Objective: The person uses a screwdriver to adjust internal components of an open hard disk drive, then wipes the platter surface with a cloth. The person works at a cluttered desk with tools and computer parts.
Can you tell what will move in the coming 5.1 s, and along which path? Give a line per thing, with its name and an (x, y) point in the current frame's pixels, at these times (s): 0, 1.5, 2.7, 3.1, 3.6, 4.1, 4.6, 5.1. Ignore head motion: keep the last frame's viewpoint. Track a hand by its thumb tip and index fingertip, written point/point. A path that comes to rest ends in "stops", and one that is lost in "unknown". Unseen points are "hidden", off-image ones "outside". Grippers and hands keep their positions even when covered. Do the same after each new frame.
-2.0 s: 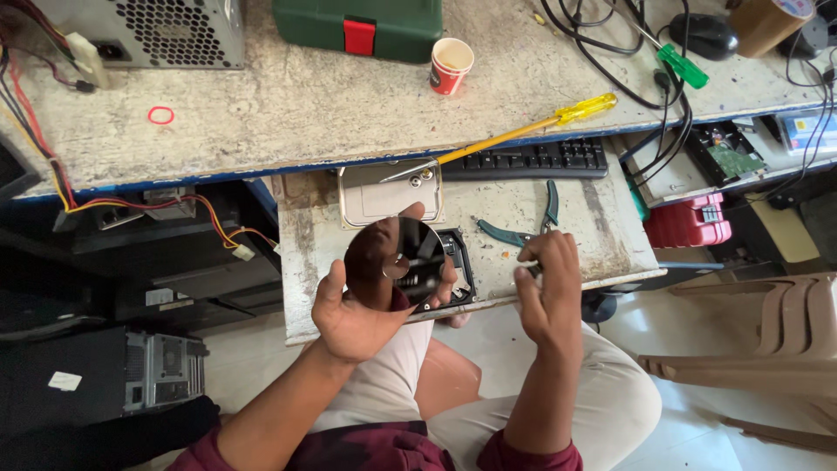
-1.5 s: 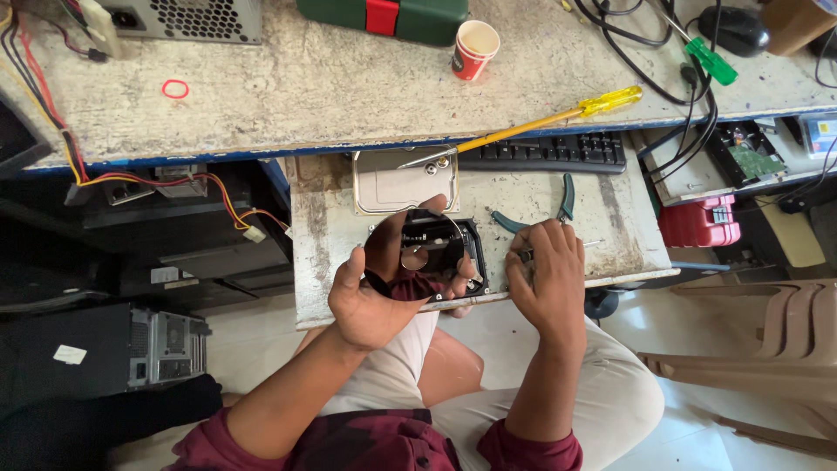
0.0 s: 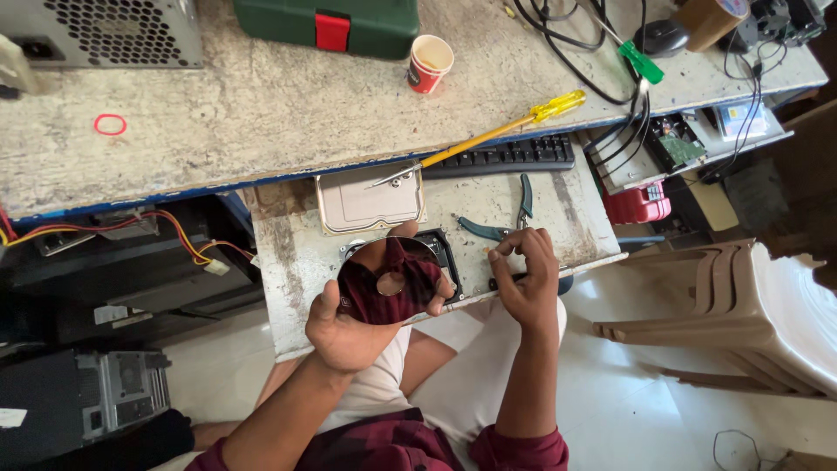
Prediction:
shiny round hard disk platter: (390, 281) (464, 399) (495, 393) (497, 393) (501, 392) stops
left hand: (319, 285)/(407, 223) (481, 327)/(538, 354) (513, 336)/(547, 377) (517, 336)/(549, 374) (518, 338)/(551, 370) (519, 338)/(551, 365) (520, 336)/(553, 358) (524, 344)/(556, 359)

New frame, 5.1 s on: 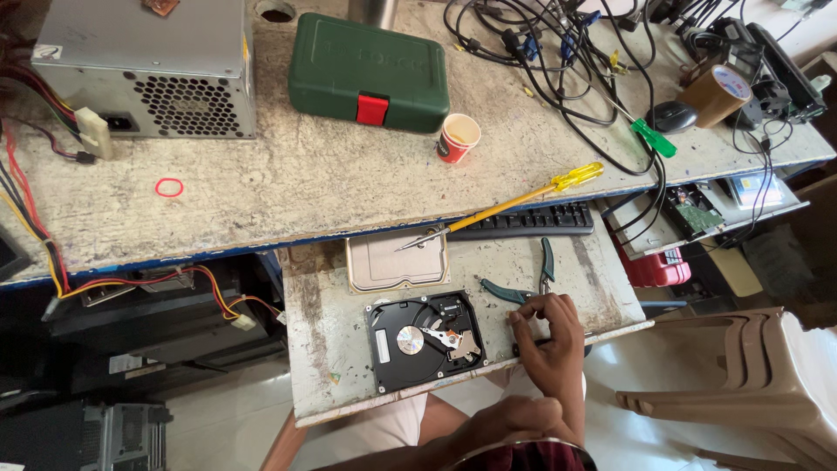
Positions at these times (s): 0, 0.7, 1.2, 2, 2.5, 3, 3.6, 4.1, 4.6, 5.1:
shiny round hard disk platter: (526, 459) (521, 455) (501, 456) (486, 388) (499, 388) (475, 395) (476, 403) (463, 407) (459, 407) (459, 399)
left hand: (543, 411)/(574, 426) (540, 410)/(573, 417) (468, 415)/(540, 375) (428, 365)/(528, 348) (451, 351)/(536, 351) (447, 363)/(516, 362) (457, 391)/(488, 385) (445, 383)/(482, 390) (448, 382)/(487, 395) (447, 381)/(475, 385)
right hand: (514, 314)/(522, 315) (514, 315)/(521, 314) (518, 314)/(527, 311) (540, 365)/(539, 369) outside/(443, 464) (487, 452)/(484, 449) (504, 437)/(517, 437) outside/(471, 420) outside/(471, 411) (430, 469)/(480, 409)

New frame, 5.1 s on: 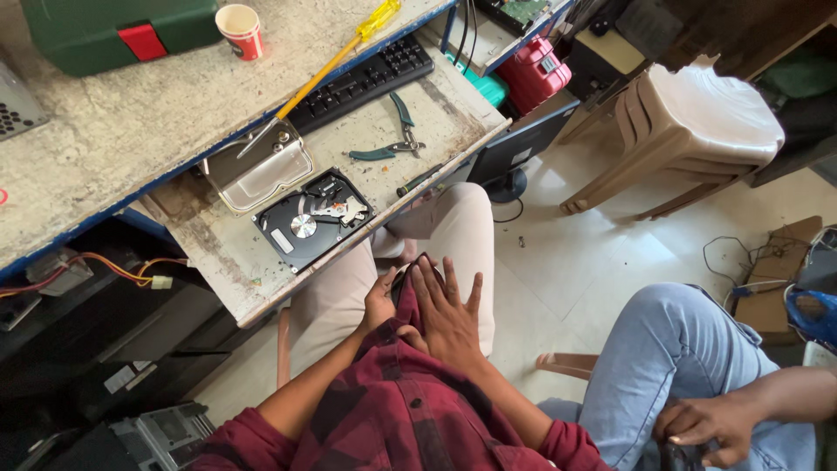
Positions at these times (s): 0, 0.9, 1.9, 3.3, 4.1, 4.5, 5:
left hand: (394, 267)/(420, 259) (395, 266)/(427, 266) (389, 262)/(423, 257) (396, 263)/(417, 258) (393, 251)/(420, 248) (398, 258)/(431, 263) (386, 248)/(420, 246)
right hand: (393, 330)/(417, 269) (390, 340)/(397, 278) (396, 331)/(413, 273) (391, 332)/(403, 272) (397, 324)/(423, 265) (394, 336)/(401, 280) (414, 312)/(417, 276)

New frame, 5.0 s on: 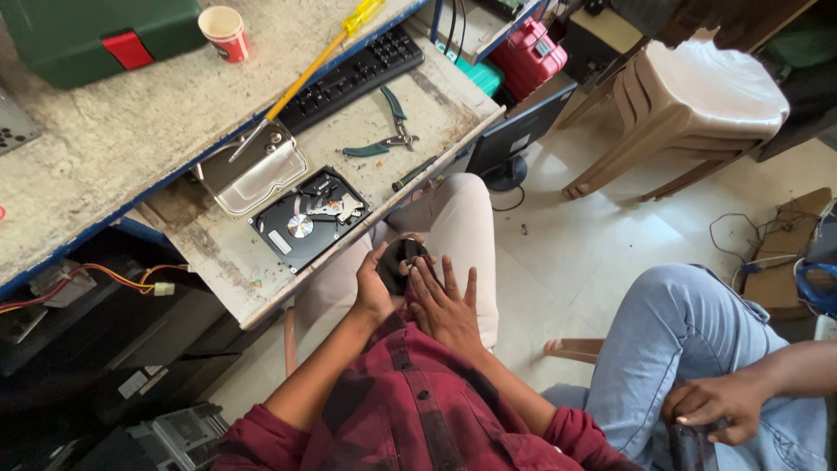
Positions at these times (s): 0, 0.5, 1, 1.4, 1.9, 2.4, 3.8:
left hand: (383, 243)/(417, 238) (405, 250)/(408, 237) (381, 238)/(398, 240) (367, 236)/(398, 236) (373, 240)/(411, 234) (365, 247)/(400, 233) (356, 243)/(411, 248)
right hand: (415, 306)/(416, 269) (422, 304)/(421, 271) (426, 302)/(428, 270) (426, 301)/(429, 269) (424, 300)/(427, 268) (426, 300)/(424, 283) (397, 338)/(393, 286)

